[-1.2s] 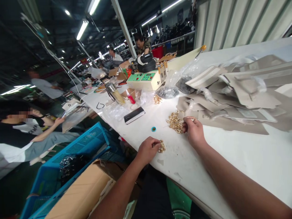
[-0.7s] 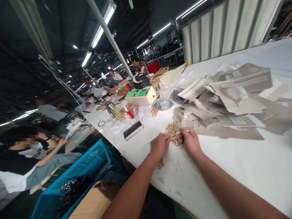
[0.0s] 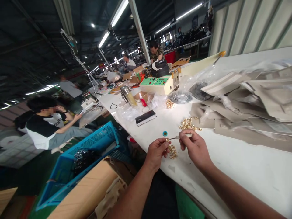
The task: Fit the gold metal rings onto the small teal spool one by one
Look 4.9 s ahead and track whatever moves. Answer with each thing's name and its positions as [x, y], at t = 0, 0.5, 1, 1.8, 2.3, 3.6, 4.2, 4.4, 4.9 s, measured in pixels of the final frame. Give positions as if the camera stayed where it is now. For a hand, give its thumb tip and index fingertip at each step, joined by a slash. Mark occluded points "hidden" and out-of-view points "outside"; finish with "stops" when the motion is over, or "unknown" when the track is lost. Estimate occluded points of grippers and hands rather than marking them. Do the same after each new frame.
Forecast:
thin metal pick tool with pale handle: [180, 137] [179, 138] [179, 138] [176, 141] [177, 144] [200, 127] [189, 128] [185, 128] [168, 130]
gold metal ring clasp: [167, 141] [168, 141] [168, 142] [165, 143] [165, 148] hidden hidden hidden hidden
left hand: [169, 143]/[167, 141] [170, 143]/[168, 142] [170, 144]/[168, 142] [166, 145]/[166, 145] [165, 150]/[166, 149] [185, 135]/[184, 134] [170, 136]/[169, 136] [157, 137]/[158, 138] [157, 134]/[158, 136]
right hand: [180, 133]/[180, 137] [179, 135]/[180, 138] [178, 136]/[180, 138] [174, 135]/[181, 147] [174, 139]/[177, 147] [198, 124]/[197, 127] [196, 129]/[195, 129] [185, 130]/[187, 128] [166, 129]/[168, 131]

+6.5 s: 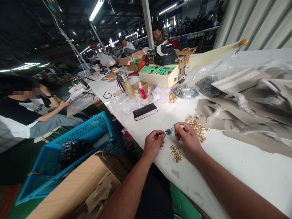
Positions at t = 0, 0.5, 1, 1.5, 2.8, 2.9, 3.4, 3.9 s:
thin metal pick tool with pale handle: [175, 128] [174, 129] [179, 129] [201, 117] [175, 132] [175, 131] [175, 132] [173, 133]
left hand: [165, 134]/[164, 134] [166, 134]/[164, 134] [167, 135]/[165, 135] [174, 142]/[175, 139] [165, 137]/[163, 137] [166, 137]/[164, 138] stops
right hand: [175, 125]/[175, 128] [175, 125]/[175, 128] [178, 125]/[179, 130] [202, 114]/[203, 117] [174, 127]/[175, 131] [175, 127]/[175, 130] [174, 128]/[175, 131] [172, 131]/[173, 134]

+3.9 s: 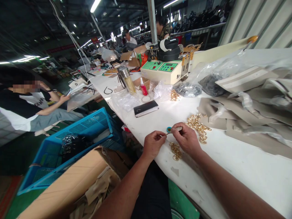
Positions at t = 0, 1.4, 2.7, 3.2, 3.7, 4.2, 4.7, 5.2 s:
thin metal pick tool with pale handle: [173, 131] [215, 112] [172, 129] [173, 129] stops
left hand: [166, 137]/[165, 136] [205, 138]/[203, 139] [164, 134]/[162, 133] [164, 134]/[163, 133] stops
right hand: [173, 129]/[173, 132] [217, 107]/[216, 113] [173, 126]/[173, 129] [173, 126]/[173, 129] [173, 127]/[173, 129] [173, 126]/[173, 129] [171, 125]/[174, 132] [175, 129]/[172, 130]

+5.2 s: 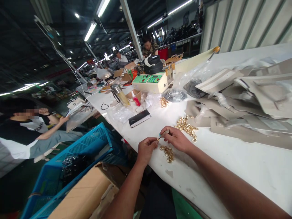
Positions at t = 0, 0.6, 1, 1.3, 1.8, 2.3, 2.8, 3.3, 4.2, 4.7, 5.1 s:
thin metal pick tool with pale handle: [164, 134] [193, 112] [193, 112] [191, 114] [166, 132] [166, 132] [166, 131] [165, 132] [165, 133] [181, 119] [195, 110]
gold metal ring clasp: hidden hidden hidden hidden hidden [156, 137] [158, 137] [158, 137] [158, 139] [161, 144] hidden
left hand: [158, 141]/[157, 140] [173, 144]/[173, 143] [196, 140]/[195, 141] [189, 137]/[189, 139] [153, 137]/[153, 138] [156, 138]/[157, 139] [158, 139]/[159, 138] [158, 139]/[159, 138] [158, 140]/[159, 139] [159, 143]/[161, 143] [179, 139]/[179, 136]
right hand: [163, 134]/[162, 135] [196, 109]/[195, 111] [195, 109]/[194, 111] [192, 111]/[192, 113] [165, 130]/[166, 132] [165, 129]/[167, 131] [166, 128]/[168, 130] [165, 129]/[166, 131] [164, 130]/[166, 133] [182, 115]/[182, 118] [198, 107]/[197, 112]

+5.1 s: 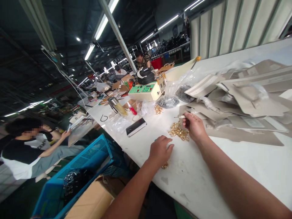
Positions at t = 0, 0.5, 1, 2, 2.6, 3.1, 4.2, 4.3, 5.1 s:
thin metal pick tool with pale handle: [182, 116] [180, 118] [178, 120] [161, 137] [160, 138] [161, 137] [159, 140] [159, 141] [179, 119]
gold metal ring clasp: hidden hidden hidden [142, 144] [148, 146] [151, 146] [153, 146] [152, 146] hidden
left hand: [172, 145]/[172, 142] [182, 137]/[181, 137] [182, 139]/[181, 136] [140, 142]/[145, 146] [149, 146]/[150, 146] [151, 147]/[152, 146] [152, 147]/[153, 146] [152, 147]/[153, 146] [170, 142]/[171, 139]
right hand: [184, 113]/[185, 117] [181, 114]/[182, 117] [180, 116]/[180, 118] [158, 135]/[162, 137] [158, 137]/[161, 138] [158, 134]/[162, 136] [157, 138]/[160, 140] [157, 138]/[160, 140] [179, 115]/[180, 117]

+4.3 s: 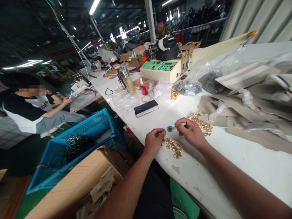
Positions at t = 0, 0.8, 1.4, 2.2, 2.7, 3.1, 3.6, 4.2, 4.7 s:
thin metal pick tool with pale handle: [175, 127] [208, 108] [203, 110] [172, 127] [172, 128] [171, 128] [171, 127] [204, 108] [184, 118]
gold metal ring clasp: hidden hidden hidden [161, 131] [163, 131] [163, 131] [163, 132] [169, 140] hidden
left hand: [166, 132]/[165, 131] [188, 131]/[189, 128] [189, 126]/[187, 127] [162, 131]/[160, 130] [163, 131]/[161, 130] [164, 132]/[163, 131] [164, 132]/[162, 131] [170, 141]/[170, 140] [158, 134]/[158, 136]
right hand: [175, 124]/[176, 126] [212, 103]/[209, 106] [207, 105]/[203, 109] [172, 124]/[172, 128] [171, 125]/[172, 127] [170, 126]/[172, 128] [171, 126]/[170, 125] [209, 105]/[205, 107] [184, 119]/[182, 116]

